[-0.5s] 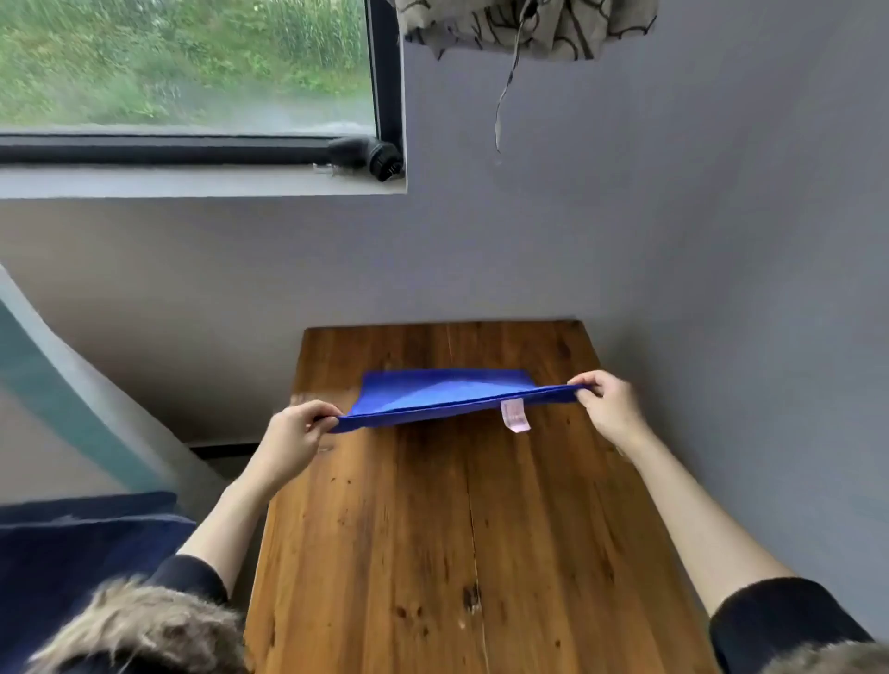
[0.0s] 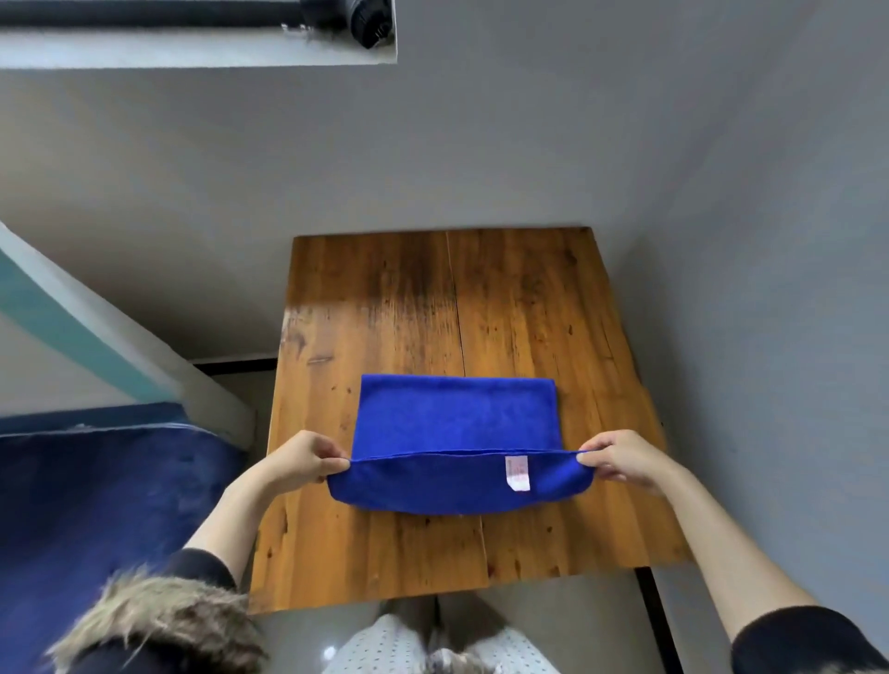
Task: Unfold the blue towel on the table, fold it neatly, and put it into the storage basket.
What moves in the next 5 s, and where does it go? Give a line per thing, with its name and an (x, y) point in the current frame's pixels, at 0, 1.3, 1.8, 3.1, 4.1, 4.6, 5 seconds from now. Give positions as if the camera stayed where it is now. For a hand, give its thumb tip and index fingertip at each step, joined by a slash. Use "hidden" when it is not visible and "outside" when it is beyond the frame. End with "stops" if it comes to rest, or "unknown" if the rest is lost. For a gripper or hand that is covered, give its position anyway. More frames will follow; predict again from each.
blue towel: (458, 445) (457, 424) (456, 428) (461, 428) (445, 393) (486, 393) (486, 398)
left hand: (346, 461)/(349, 469) (367, 365)/(370, 368) (431, 422)/(426, 395) (360, 418)/(352, 420) (374, 368)/(375, 364) (503, 382)/(499, 378) (528, 392)/(522, 385)
right hand: (577, 460)/(575, 458) (546, 373)/(543, 372) (481, 423)/(494, 391) (429, 432)/(436, 401) (430, 428)/(432, 395) (539, 428)/(528, 419) (543, 425)/(526, 426)

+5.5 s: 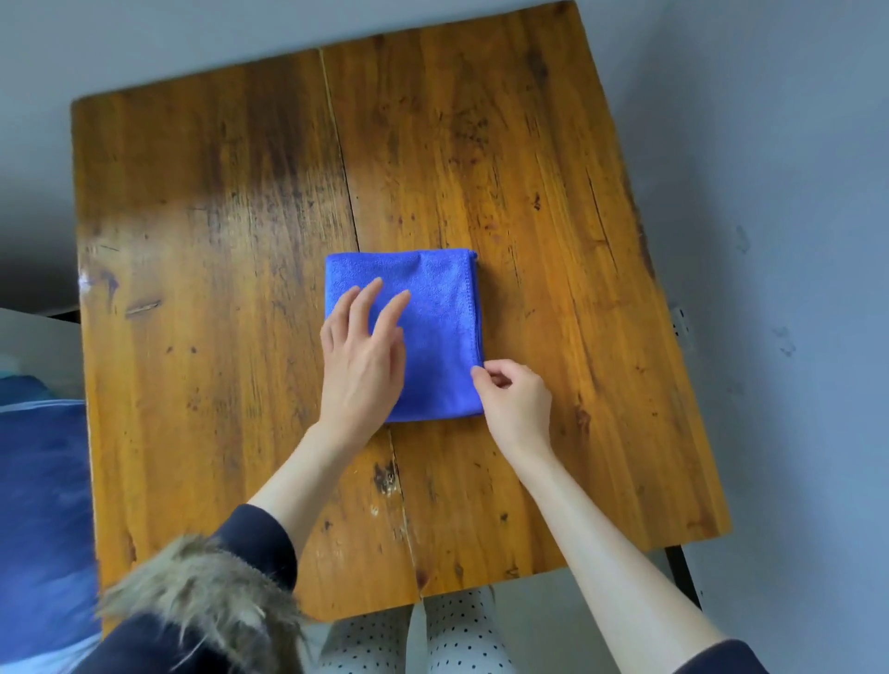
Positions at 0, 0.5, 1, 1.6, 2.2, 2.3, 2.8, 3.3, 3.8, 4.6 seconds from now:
blue towel: (406, 335) (409, 338) (409, 338) (409, 338) (408, 368) (406, 389) (336, 476) outside outside outside
left hand: (390, 329)/(396, 297) (390, 319)/(394, 282) (406, 323)/(397, 279) (378, 369)/(378, 329) (350, 356)/(332, 347) (348, 379)/(330, 370) (264, 483)/(254, 471) outside outside outside
right hand: (477, 365)/(474, 368) (431, 304)/(438, 262) (429, 308)/(438, 262) (436, 360)/(443, 319) (461, 356)/(487, 343) (458, 381)/(476, 372) (387, 451)/(391, 439) outside outside outside

